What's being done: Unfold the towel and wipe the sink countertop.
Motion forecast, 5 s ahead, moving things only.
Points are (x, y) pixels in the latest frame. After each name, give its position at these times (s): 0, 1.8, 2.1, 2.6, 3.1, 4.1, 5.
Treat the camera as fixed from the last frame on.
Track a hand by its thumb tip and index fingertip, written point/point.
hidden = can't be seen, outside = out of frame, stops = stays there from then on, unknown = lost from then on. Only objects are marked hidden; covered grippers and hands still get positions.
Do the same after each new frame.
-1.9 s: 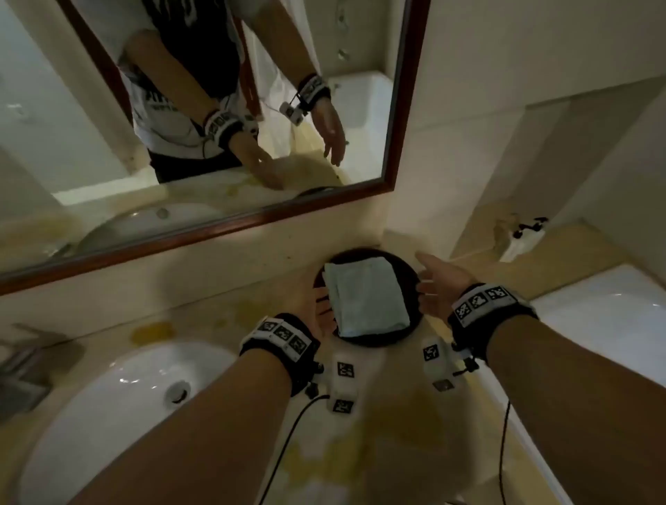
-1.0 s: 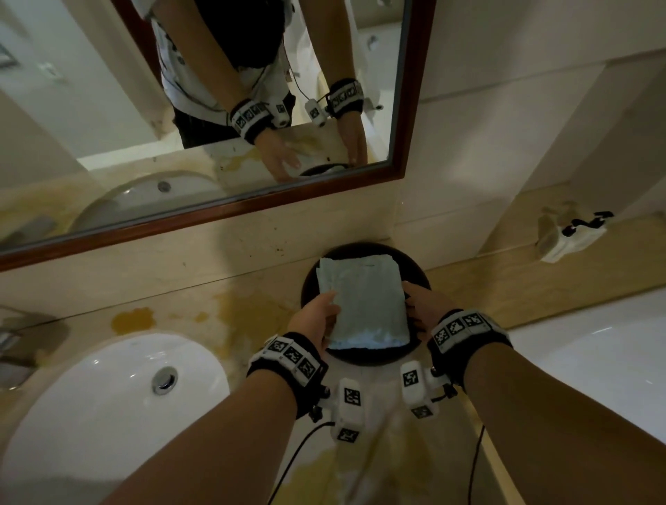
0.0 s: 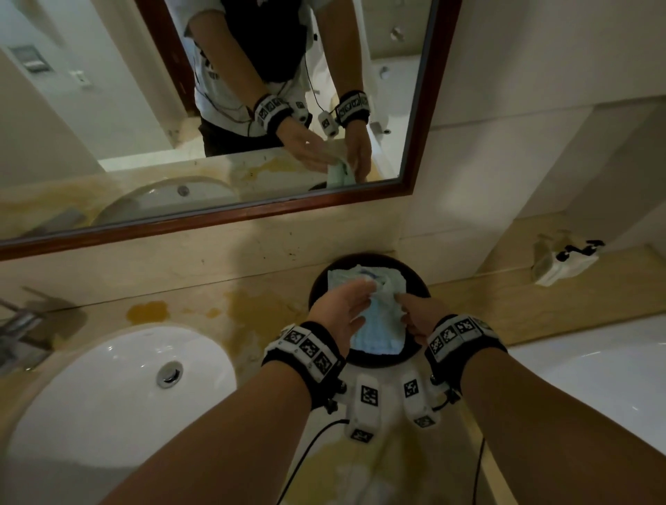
light blue towel with purple pattern: (377, 310) outside outside outside outside outside outside

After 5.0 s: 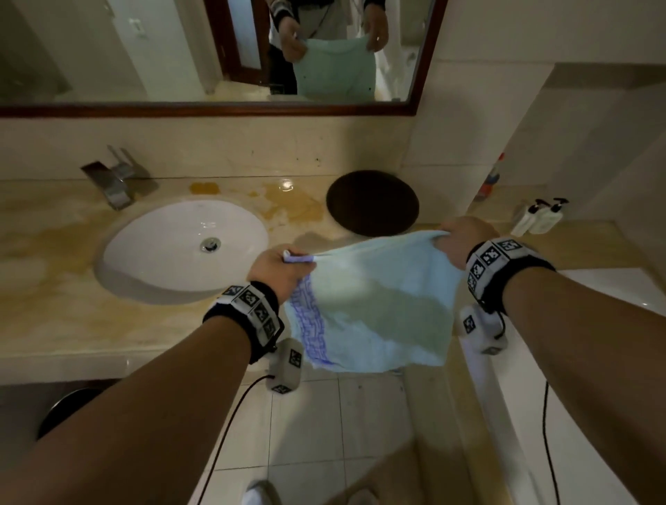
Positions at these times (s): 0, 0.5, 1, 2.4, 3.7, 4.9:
light blue towel with purple pattern: (375, 302) (382, 311) (370, 309) (339, 299) (228, 256) (338, 248)
left hand: (314, 263)/(309, 264) (350, 304)/(346, 298) (381, 334)/(376, 284) (346, 324)/(356, 306) (231, 287)/(214, 268) (298, 281)/(309, 262)
right hand: (437, 237)/(440, 249) (414, 292)/(418, 292) (374, 283)/(399, 277) (357, 285)/(365, 262) (251, 238)/(241, 218) (362, 239)/(374, 233)

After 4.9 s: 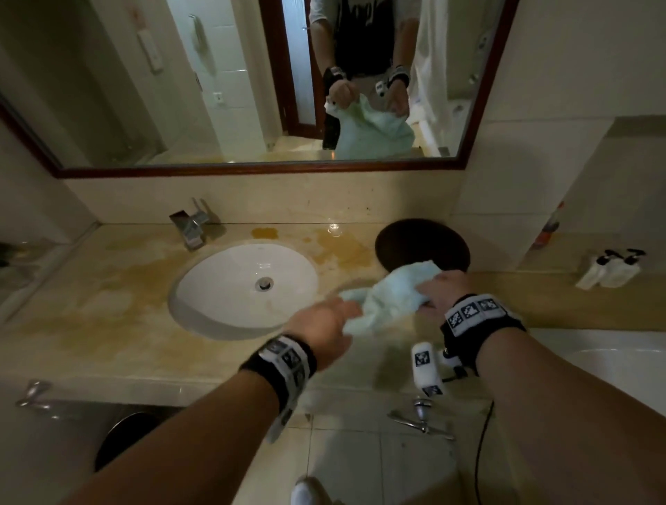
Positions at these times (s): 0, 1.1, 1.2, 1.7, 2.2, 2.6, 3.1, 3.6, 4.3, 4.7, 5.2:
light blue towel with purple pattern: (390, 297) (383, 323) (382, 324) (330, 310) (328, 308) (381, 311) (418, 320) (385, 348) (282, 344) (316, 311) (345, 295)
left hand: (351, 328)/(362, 310) (384, 361)/(389, 334) (388, 357)/(387, 328) (323, 341)/(331, 314) (335, 320)/(313, 300) (388, 323)/(369, 293) (428, 337)/(413, 301) (401, 377)/(388, 338) (296, 356)/(285, 328) (321, 315)/(311, 293) (355, 303)/(338, 279)
right hand: (414, 289)/(425, 283) (411, 325)/(423, 310) (404, 331)/(418, 314) (341, 314)/(357, 296) (336, 314)/(340, 289) (391, 322)/(401, 300) (435, 338)/(444, 318) (415, 370)/(418, 353) (306, 345)/(305, 337) (333, 310)/(332, 299) (363, 294)/(363, 282)

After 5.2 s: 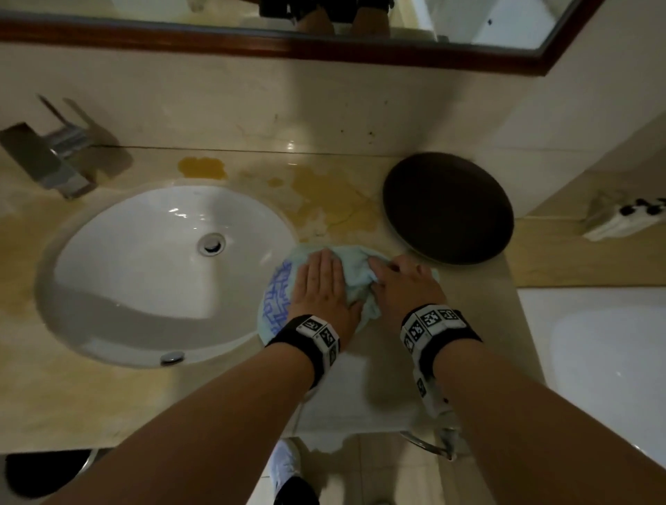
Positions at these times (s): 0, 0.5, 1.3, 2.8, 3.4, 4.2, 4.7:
light blue towel with purple pattern: (346, 283) (405, 303) (436, 400) outside (96, 423) (269, 363) (266, 374)
left hand: (362, 297)/(333, 256) (444, 326)/(416, 277) (435, 449)/(461, 394) outside (88, 402)/(29, 375) (273, 359)/(233, 321) (230, 358)/(240, 323)
right hand: (374, 284)/(371, 261) (458, 312)/(455, 287) (495, 437)/(486, 400) outside (118, 439)/(165, 418) (297, 348)/(320, 341) (184, 368)/(225, 361)

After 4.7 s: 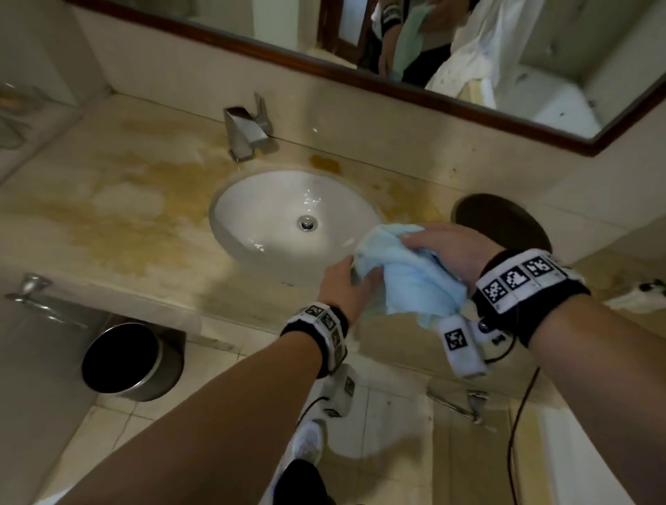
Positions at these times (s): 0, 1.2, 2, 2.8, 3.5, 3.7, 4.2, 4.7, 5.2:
light blue towel with purple pattern: (406, 273) (288, 289) (395, 286) (385, 279) (226, 359) (137, 342) (73, 287) (120, 218) (84, 223)
left hand: (385, 260)/(366, 258) (288, 318)/(283, 291) (397, 322)/(406, 282) (387, 292)/(396, 271) (206, 335)/(224, 325) (91, 324)/(101, 307) (6, 318)/(7, 315) (116, 260)/(123, 237) (7, 259)/outside
right hand: (395, 237)/(397, 251) (308, 319)/(291, 297) (401, 297)/(403, 289) (384, 287)/(394, 281) (251, 347)/(250, 331) (180, 290)/(186, 282) (29, 189)/(66, 208) (48, 138)/(97, 156) (62, 180)/(69, 185)

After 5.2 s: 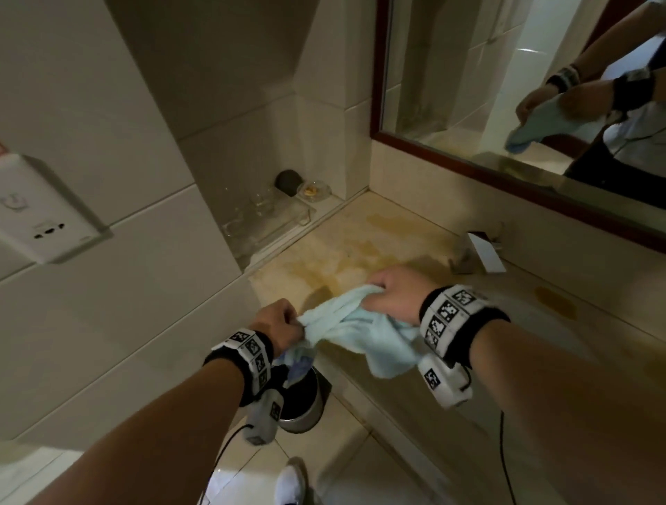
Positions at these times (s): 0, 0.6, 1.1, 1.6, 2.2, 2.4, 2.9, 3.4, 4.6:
light blue towel with purple pattern: (356, 329) (293, 288) (299, 296) (310, 306) (376, 355) (412, 377) (482, 441) (503, 432) (324, 310)
left hand: (297, 330)/(293, 324) (283, 292)/(278, 276) (316, 286)/(293, 263) (327, 302)/(316, 271) (395, 349)/(385, 310) (434, 370)/(424, 329) (500, 453)/(491, 406) (473, 458)/(501, 417) (307, 290)/(301, 299)
right hand: (364, 304)/(365, 306) (309, 348)/(298, 317) (309, 345)/(300, 304) (322, 354)/(313, 324) (396, 424)/(387, 380) (443, 444)/(429, 405) (505, 501)/(495, 460) (568, 448)/(545, 427) (361, 315)/(350, 311)

